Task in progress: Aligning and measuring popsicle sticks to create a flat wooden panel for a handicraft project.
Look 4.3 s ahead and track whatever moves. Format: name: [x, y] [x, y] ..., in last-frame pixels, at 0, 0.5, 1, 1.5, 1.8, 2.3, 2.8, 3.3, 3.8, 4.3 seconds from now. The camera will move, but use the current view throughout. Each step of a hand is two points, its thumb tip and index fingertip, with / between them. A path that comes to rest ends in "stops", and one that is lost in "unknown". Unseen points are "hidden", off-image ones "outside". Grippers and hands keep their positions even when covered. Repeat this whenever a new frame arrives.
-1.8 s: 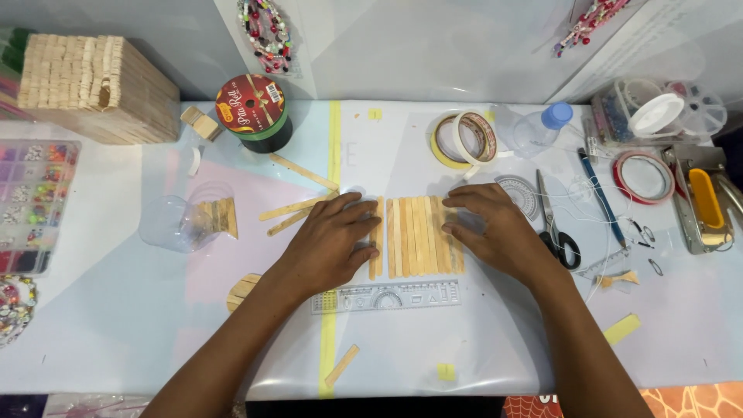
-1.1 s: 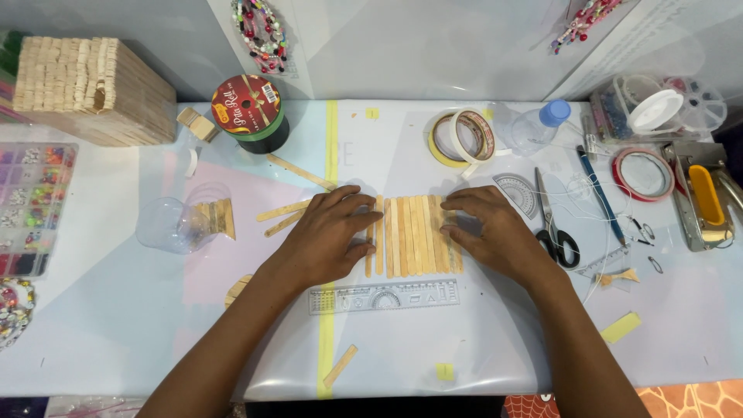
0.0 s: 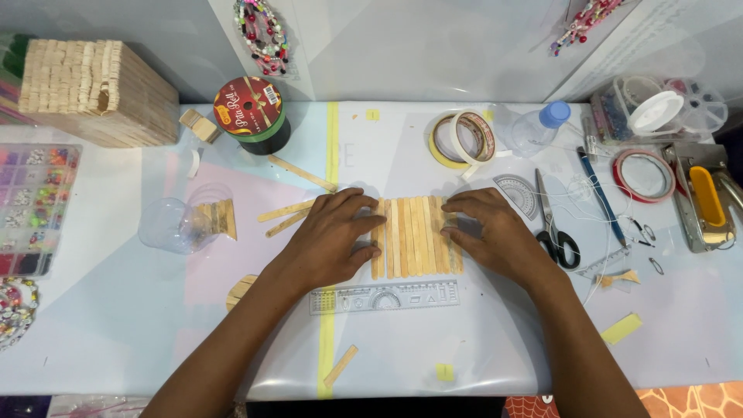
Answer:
wooden popsicle stick: [296, 208] [296, 208] [320, 199] [309, 201] [336, 204] [353, 232] [360, 241] [368, 241] stops
wooden popsicle stick: [291, 221] [291, 221] [291, 221] [291, 221] [291, 221] [291, 221] [291, 221] [291, 221] [312, 225] [333, 229]
left hand: [375, 251]/[383, 222] [377, 252]/[384, 223] [309, 208]/[311, 193] [296, 204]/[302, 200] [335, 211]/[331, 189] [346, 228]/[359, 208] [355, 246]/[361, 220] [360, 249]/[372, 200] [332, 218]/[340, 191] [330, 229]/[333, 209]
right hand: [451, 231]/[440, 209] [451, 230]/[442, 208] [460, 223]/[450, 206] stops

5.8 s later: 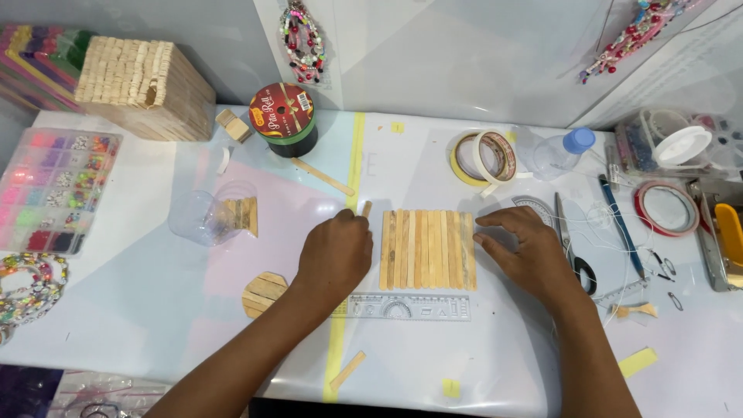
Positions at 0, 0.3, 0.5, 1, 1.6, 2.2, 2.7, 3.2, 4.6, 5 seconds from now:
wooden popsicle stick: [365, 216] [362, 238] [365, 239] [373, 248] stops
wooden popsicle stick: [323, 176] [323, 176] [323, 176] [323, 176] [323, 176] [337, 195] [337, 201] [337, 205] [370, 245] [369, 245]
left hand: [358, 241]/[360, 235] [350, 238]/[364, 223] [353, 247]/[370, 223] [368, 258]/[376, 230] [361, 222]/[372, 206] [328, 193]/[329, 196] [308, 177]/[319, 174] [342, 222]/[331, 190] [372, 270]/[372, 229] [367, 275]/[371, 233]

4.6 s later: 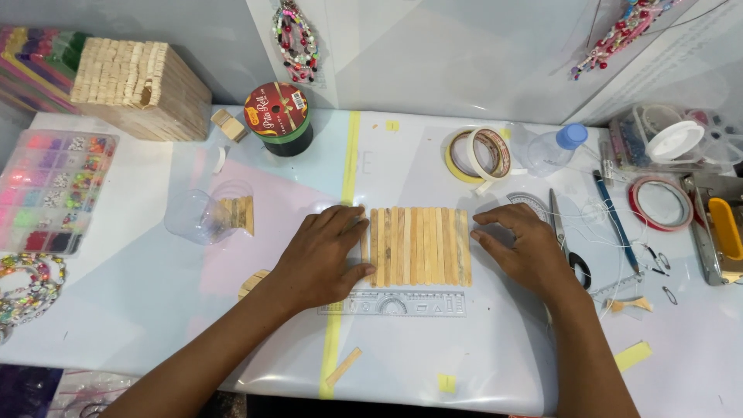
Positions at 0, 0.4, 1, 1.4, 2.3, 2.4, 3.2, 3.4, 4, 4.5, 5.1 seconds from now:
clear plastic ruler: [391, 303] [391, 303] [391, 303] [391, 303] [391, 303] [391, 303] [391, 303] [391, 303] [408, 303] [414, 306] [416, 283]
left hand: [367, 267]/[366, 226] [362, 271]/[366, 230] [382, 261]/[383, 225] [419, 291]/[401, 233] [434, 299]/[415, 238] [437, 298]/[421, 237] [438, 296]/[424, 236] [396, 287]/[398, 253] [369, 318]/[364, 291] [374, 313]/[366, 307] [362, 284]/[363, 274]
right hand: [481, 235]/[475, 220] [481, 236]/[474, 221] [476, 234]/[470, 210] [440, 277]/[439, 235] [433, 295]/[441, 245] [432, 295]/[440, 245] [435, 296]/[438, 247] [430, 306]/[436, 293] [457, 317]/[461, 301] [460, 325]/[463, 301] [474, 288]/[473, 290]

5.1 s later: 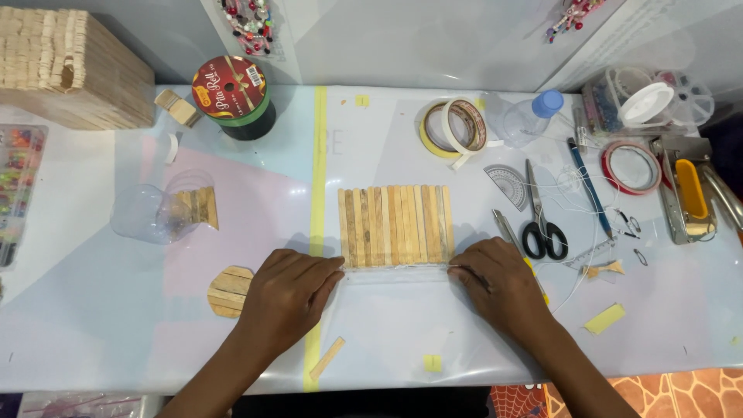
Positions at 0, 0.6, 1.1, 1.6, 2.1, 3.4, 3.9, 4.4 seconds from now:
clear plastic ruler: [396, 266] [395, 265] [397, 285] stops
left hand: [338, 273]/[339, 263] [337, 271]/[339, 262] [333, 291]/[339, 285] [340, 297]/[339, 280] [340, 297]/[339, 283] [343, 259]/[342, 229] [363, 254]/[354, 217] [361, 253]/[353, 217]
right hand: [454, 268]/[454, 269] [452, 266]/[451, 262] [447, 297]/[447, 280] [448, 297]/[445, 282] [448, 296]/[445, 273] stops

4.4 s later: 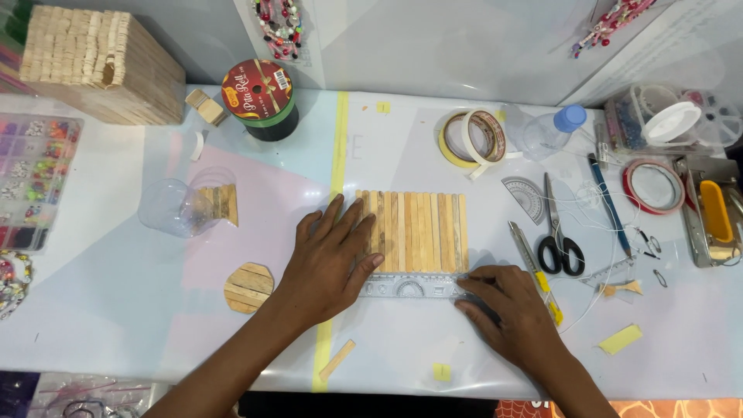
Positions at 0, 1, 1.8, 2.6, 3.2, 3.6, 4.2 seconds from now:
clear plastic ruler: [410, 286] [411, 291] [421, 300] hidden hidden hidden hidden
left hand: [378, 257]/[370, 222] [331, 245]/[338, 208] [68, 57]/[107, 33] [78, 56]/[101, 42] [59, 29]/[78, 12] [61, 28]/[79, 9] [39, 40]/[69, 45]
right hand: [459, 304]/[460, 279] [469, 312]/[469, 286] [490, 304]/[489, 283] [124, 59]/[125, 47] [112, 35]/[117, 38] [97, 34]/[104, 38] [149, 39]/[136, 50]

